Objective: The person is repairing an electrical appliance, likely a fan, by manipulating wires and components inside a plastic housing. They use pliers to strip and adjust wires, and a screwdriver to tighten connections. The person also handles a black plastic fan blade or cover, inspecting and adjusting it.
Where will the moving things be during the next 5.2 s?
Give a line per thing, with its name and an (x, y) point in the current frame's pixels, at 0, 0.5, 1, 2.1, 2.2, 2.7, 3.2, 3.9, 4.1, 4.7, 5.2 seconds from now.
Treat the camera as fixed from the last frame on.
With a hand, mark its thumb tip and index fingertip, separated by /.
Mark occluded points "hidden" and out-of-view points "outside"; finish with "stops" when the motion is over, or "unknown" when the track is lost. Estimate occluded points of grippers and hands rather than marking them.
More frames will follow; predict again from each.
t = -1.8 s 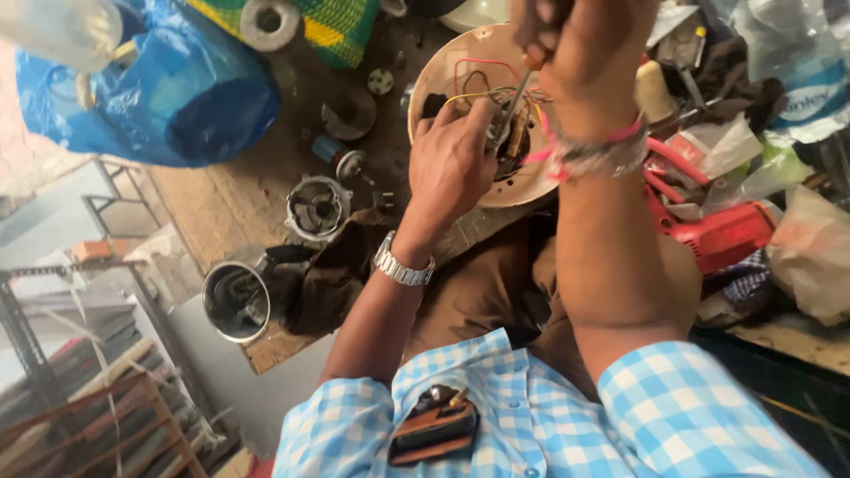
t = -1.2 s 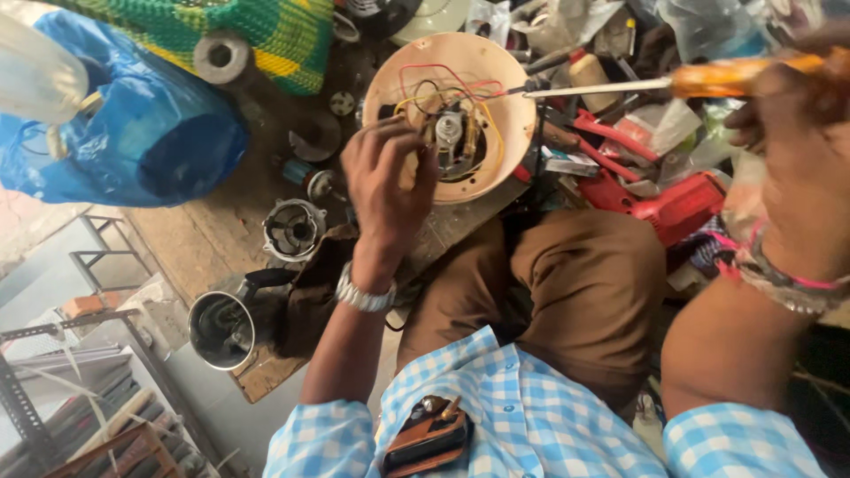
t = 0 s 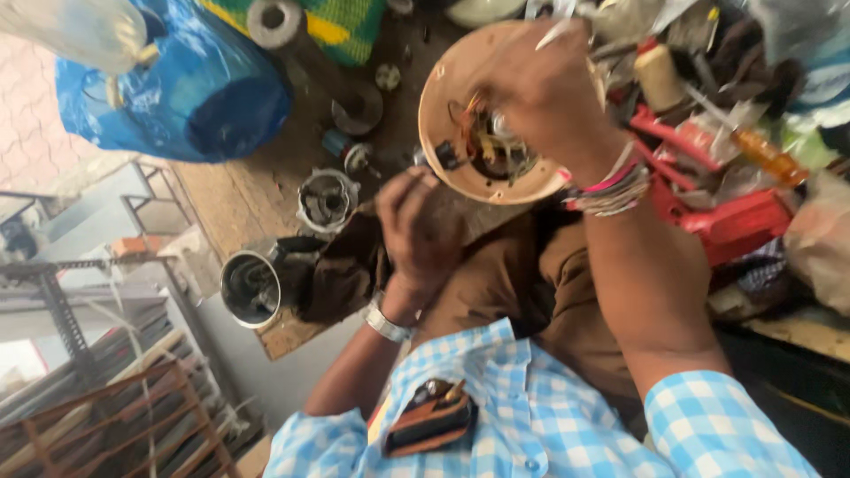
left hand: (461, 209)/(434, 182) (460, 128)/(469, 96) unknown
right hand: (492, 99)/(481, 84) (549, 78)/(546, 73) (576, 70)/(565, 57) (556, 147)/(552, 136) (557, 151)/(552, 141) (483, 182)/(468, 148) (525, 86)/(534, 78) (522, 141)/(527, 100) (583, 129)/(582, 99) (607, 87)/(632, 56) (609, 43)/(610, 32)

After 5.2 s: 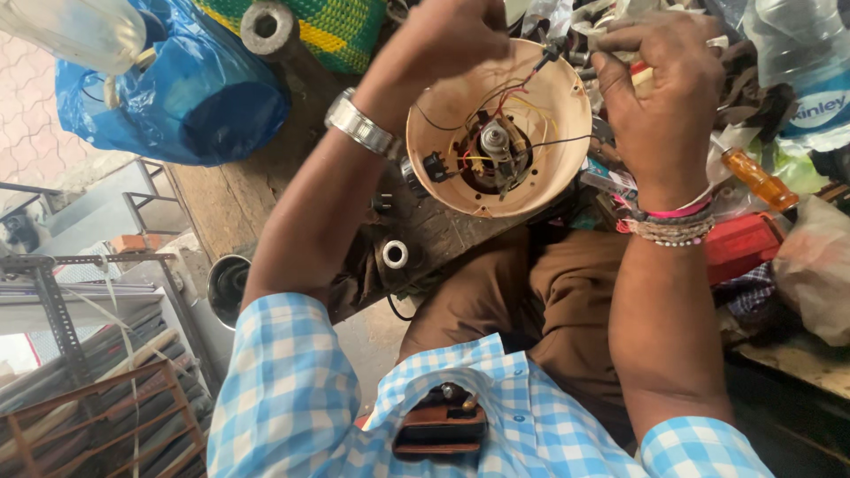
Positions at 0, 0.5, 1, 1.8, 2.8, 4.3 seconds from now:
left hand: (510, 48)/(502, 40) (448, 112)/(442, 84) (418, 162)/(412, 114) (396, 152)/(397, 126) stops
right hand: (605, 61)/(606, 50) (470, 151)/(467, 90) (442, 171)/(417, 148) (451, 148)/(448, 151) (446, 150)/(450, 148) (445, 154)/(447, 152)

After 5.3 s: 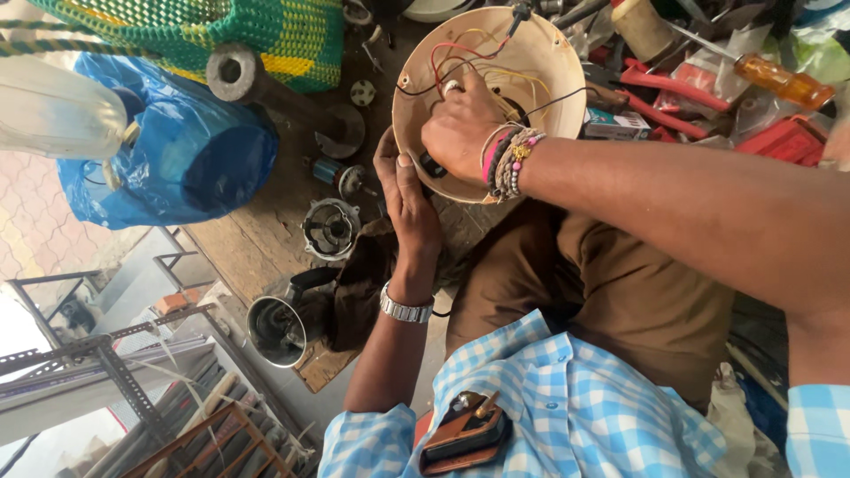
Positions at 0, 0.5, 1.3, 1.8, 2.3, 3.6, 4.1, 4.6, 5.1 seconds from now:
beige plastic motor housing with wires: (489, 104) (491, 105) (467, 128) stops
left hand: (399, 156)/(395, 126) (401, 149)/(399, 120) (446, 92)/(443, 79) (358, 52)/(354, 42) (442, 90)/(420, 81) (430, 94)/(426, 76) (490, 98)/(483, 70) (494, 94)/(491, 82) (389, 74)/(390, 67)
right hand: (446, 139)/(452, 143) (449, 141)/(453, 143) (419, 60)/(405, 20) (474, 80)/(463, 54) (522, 93)/(509, 80) outside (515, 98)/(504, 86) (501, 105)/(517, 76) (513, 64)/(514, 25)

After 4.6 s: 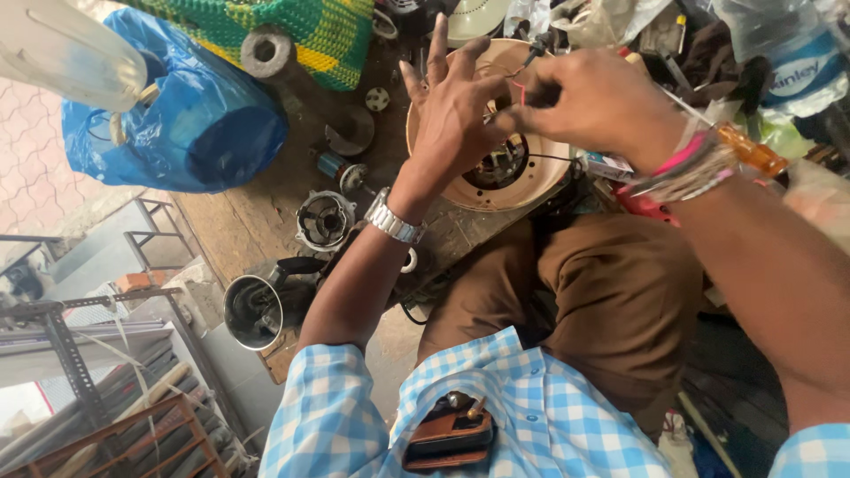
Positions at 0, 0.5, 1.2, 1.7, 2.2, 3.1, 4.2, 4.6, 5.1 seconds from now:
small pale green wire sleeve: hidden (380, 87) (415, 76) (381, 113) (395, 132) (393, 132) hidden hidden hidden
left hand: (506, 114)/(506, 103) (423, 75)/(423, 70) (440, 96)/(444, 87) (408, 102)/(409, 96) (422, 119)/(425, 117) (422, 119)/(423, 117) (421, 131)/(404, 93) (410, 134)/(412, 109) (410, 135)/(411, 110)
right hand: (515, 122)/(531, 100) (531, 87)/(538, 54) (431, 84)/(431, 68) (460, 130)/(454, 117) (465, 135)/(457, 128) (456, 137)/(458, 135) (466, 148)/(460, 142) (466, 140)/(462, 135) (470, 137)/(471, 136)

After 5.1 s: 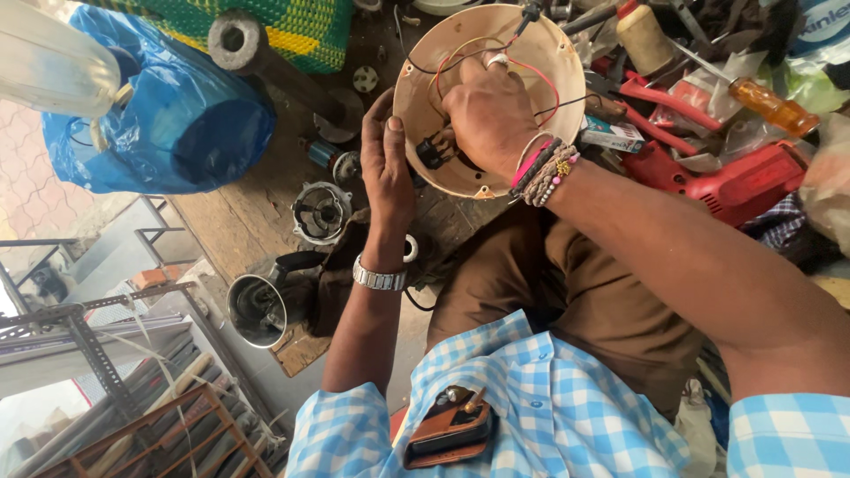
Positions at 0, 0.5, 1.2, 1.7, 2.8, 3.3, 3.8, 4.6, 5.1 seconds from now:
left hand: (393, 122)/(393, 93) (395, 122)/(395, 95) (393, 120)/(393, 93) (392, 119)/(393, 92) (441, 149)/(444, 132) (532, 315)/(566, 291) (534, 258)/(539, 245) (532, 272)/(538, 252) (524, 250)/(523, 233)
right hand: (459, 117)/(460, 116) (460, 110)/(462, 109) (453, 114)/(459, 116) (442, 114)/(450, 118) (587, 162)/(591, 144) (558, 295)/(558, 272) (577, 255)/(584, 224) (551, 257)/(546, 240) (539, 238)/(537, 225)

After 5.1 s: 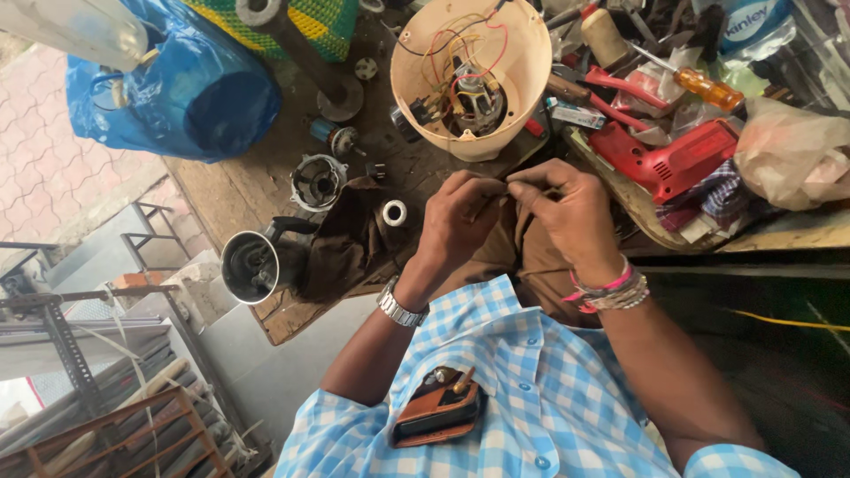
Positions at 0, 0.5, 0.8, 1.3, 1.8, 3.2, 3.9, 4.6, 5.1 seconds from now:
beige plastic motor housing with wires: (470, 77) (470, 77) (470, 77) (470, 77) (452, 66) (448, 62) (435, 67) stops
red-handled pliers: (604, 96) (604, 96) (599, 91) (659, 2) (606, 110) (565, 101) (582, 76) (541, 88) (538, 86)
left hand: (501, 203)/(501, 185) (494, 197)/(496, 181) (497, 102)/(499, 86) (502, 92)/(503, 81) (463, 64)/(462, 54) (520, 84)/(536, 57) (508, 37)/(503, 29) (503, 64)/(505, 54) (503, 63)/(508, 53)
right hand: (515, 188)/(513, 179) (541, 167)/(542, 158) (624, 89)/(634, 82) (694, 39)/(710, 31) (583, 176)/(586, 140) (552, 164)/(550, 138) (568, 112)/(565, 88) (530, 137)/(549, 93) (538, 127)/(543, 93)

